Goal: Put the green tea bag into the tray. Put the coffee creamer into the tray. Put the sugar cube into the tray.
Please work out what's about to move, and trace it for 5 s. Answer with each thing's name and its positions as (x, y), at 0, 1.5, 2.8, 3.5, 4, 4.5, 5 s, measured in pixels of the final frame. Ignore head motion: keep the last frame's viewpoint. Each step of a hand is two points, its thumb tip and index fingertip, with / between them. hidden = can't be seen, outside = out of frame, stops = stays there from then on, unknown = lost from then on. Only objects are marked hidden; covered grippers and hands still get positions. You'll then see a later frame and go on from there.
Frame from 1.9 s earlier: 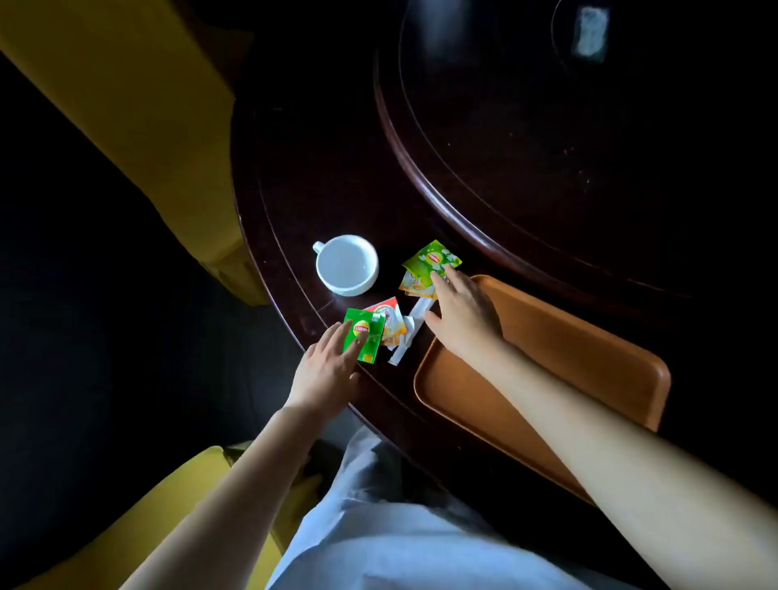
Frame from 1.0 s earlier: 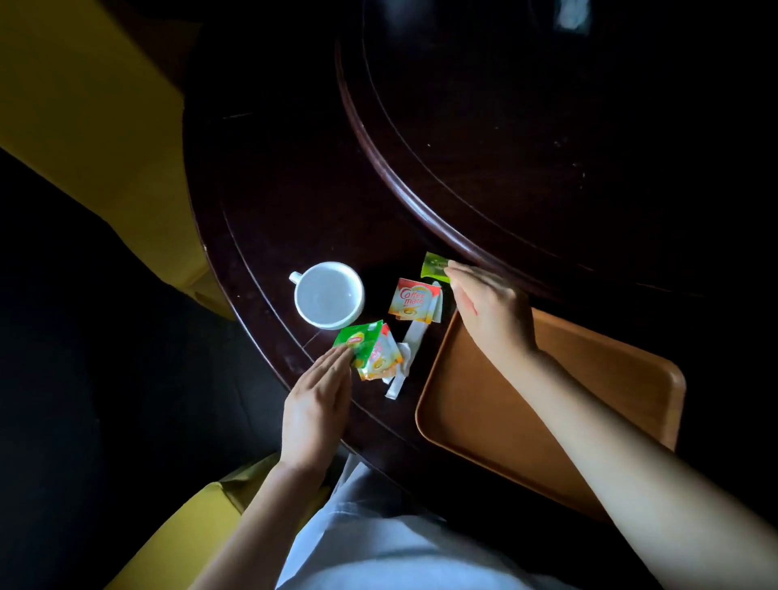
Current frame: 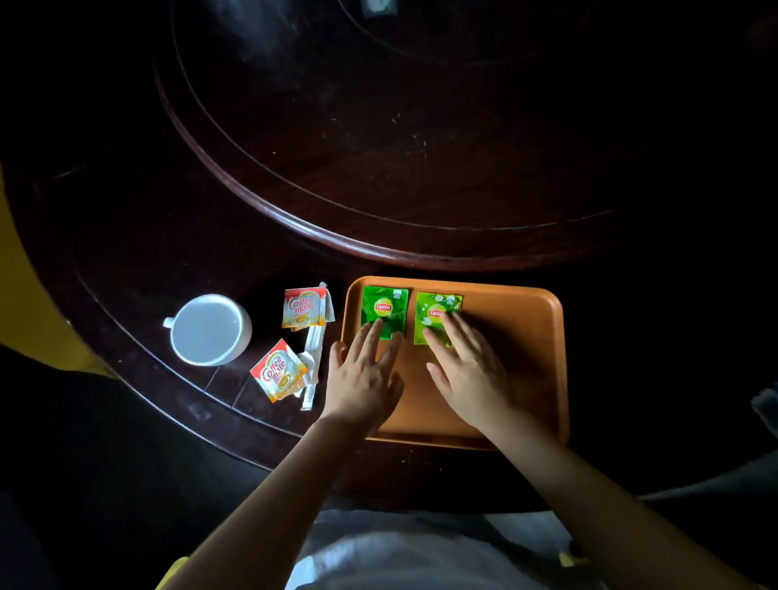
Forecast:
Coffee-mate creamer packet: (278, 370) (273, 370) (379, 360) (373, 367) stops
Coffee-mate creamer packet: (304, 307) (298, 304) (437, 359) stops
brown and white sugar packet: hidden (290, 378) (290, 378) (290, 378) (294, 376) (288, 369) (385, 412)
brown and white sugar packet: hidden (307, 313) (307, 313) (307, 313) (303, 313) (304, 319) (435, 409)
left hand: (400, 368)/(400, 326) (264, 394)/(269, 376) (391, 420)/(389, 376) (285, 408)/(278, 371) (290, 398)/(290, 379) (277, 381)/(280, 369) (366, 428)/(378, 406)
right hand: (433, 367)/(432, 331) (329, 311)/(318, 311) (440, 408)/(433, 380) (356, 349)/(341, 318) (343, 331)/(324, 324) (330, 325)/(318, 323) (451, 409)/(446, 409)

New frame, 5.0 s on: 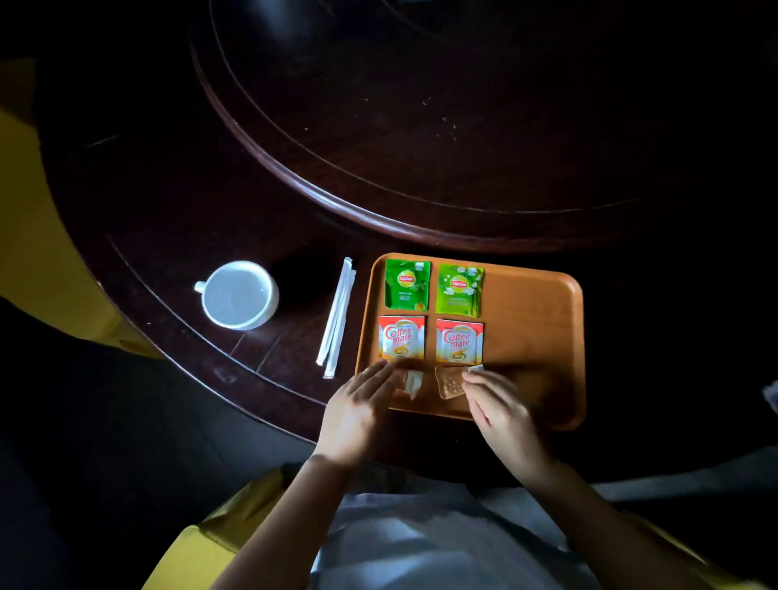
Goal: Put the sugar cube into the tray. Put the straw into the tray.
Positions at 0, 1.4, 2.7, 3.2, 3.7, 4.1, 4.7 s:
paper-wrapped straw: (340, 322) (340, 322) (304, 320) (415, 305) (519, 333) (531, 347) (535, 348)
paper-wrapped straw: (333, 311) (333, 311) (336, 327) (485, 327) (546, 353) (553, 359) (556, 357)
left hand: (388, 396)/(399, 377) (317, 359)/(308, 339) (300, 363)/(303, 363) (407, 354)/(404, 361) (502, 377)/(506, 383) (512, 375)/(511, 383) (527, 384)/(532, 322)
right hand: (473, 380)/(465, 383) (377, 369)/(363, 350) (340, 330)/(338, 341) (488, 312)/(488, 301) (555, 329)/(556, 322) (568, 348)/(578, 327) (539, 413)/(548, 348)

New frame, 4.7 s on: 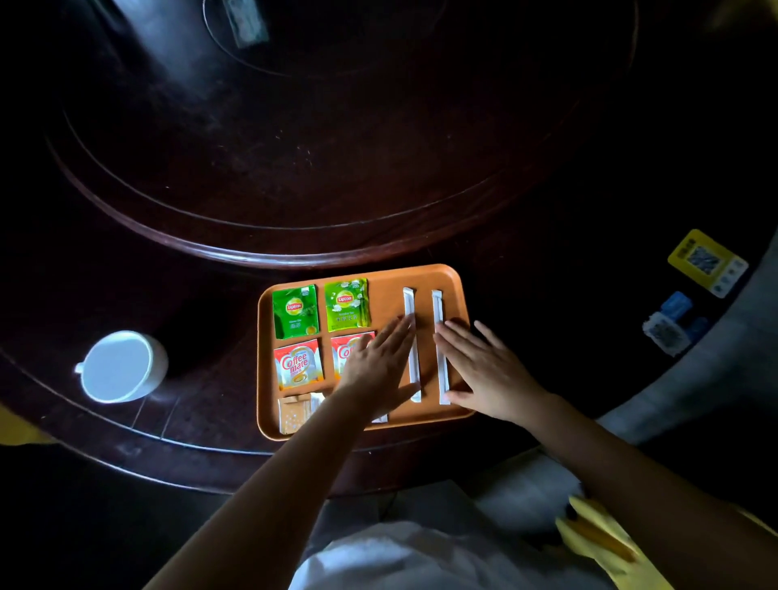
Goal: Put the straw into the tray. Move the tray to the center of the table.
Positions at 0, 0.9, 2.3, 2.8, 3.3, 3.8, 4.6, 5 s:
paper-wrapped straw: (412, 344) (403, 346) (354, 161) stops
paper-wrapped straw: (440, 347) (438, 346) (379, 160) stops
brown rectangular tray: (365, 352) (365, 352) (363, 352) (330, 322) (310, 192) (316, 157) (323, 166) (322, 164)
left hand: (423, 379)/(416, 318) (412, 383)/(404, 320) (253, 381)/(252, 368) (197, 359)/(201, 342) (189, 226)/(191, 207) (211, 179)/(210, 170) (224, 193)/(226, 185) (200, 206)/(206, 203)
right hand: (446, 403)/(441, 339) (445, 392)/(431, 328) (469, 343)/(469, 326) (449, 306)/(451, 287) (425, 180)/(425, 163) (417, 148)/(419, 135) (419, 162)/(424, 148) (410, 176)/(414, 162)

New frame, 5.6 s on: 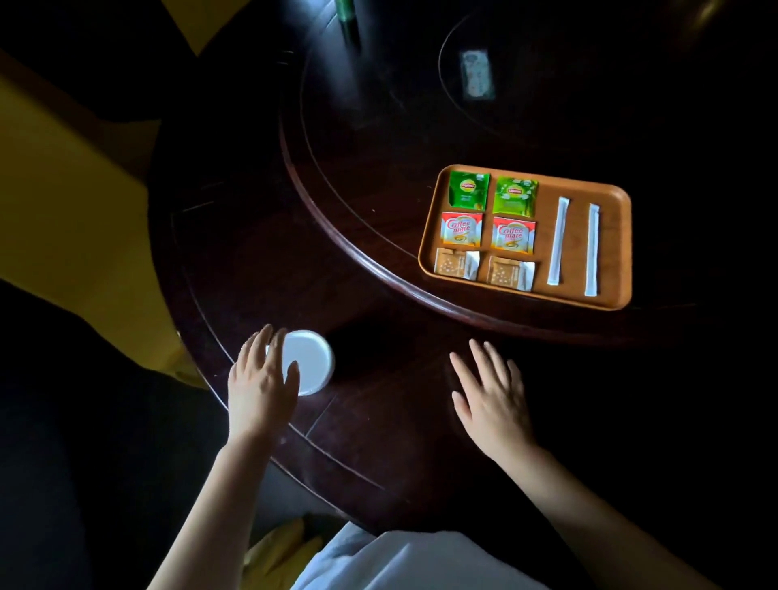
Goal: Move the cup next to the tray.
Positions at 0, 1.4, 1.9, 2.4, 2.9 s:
white cup: (304, 361) (317, 297) (379, 187) (395, 197) (395, 198)
left hand: (293, 364)/(280, 336) (279, 303)/(289, 309) (342, 180)/(347, 186) (361, 188)/(369, 195) (364, 191)/(371, 196)
right hand: (459, 404)/(459, 362) (433, 381)/(427, 341) stops

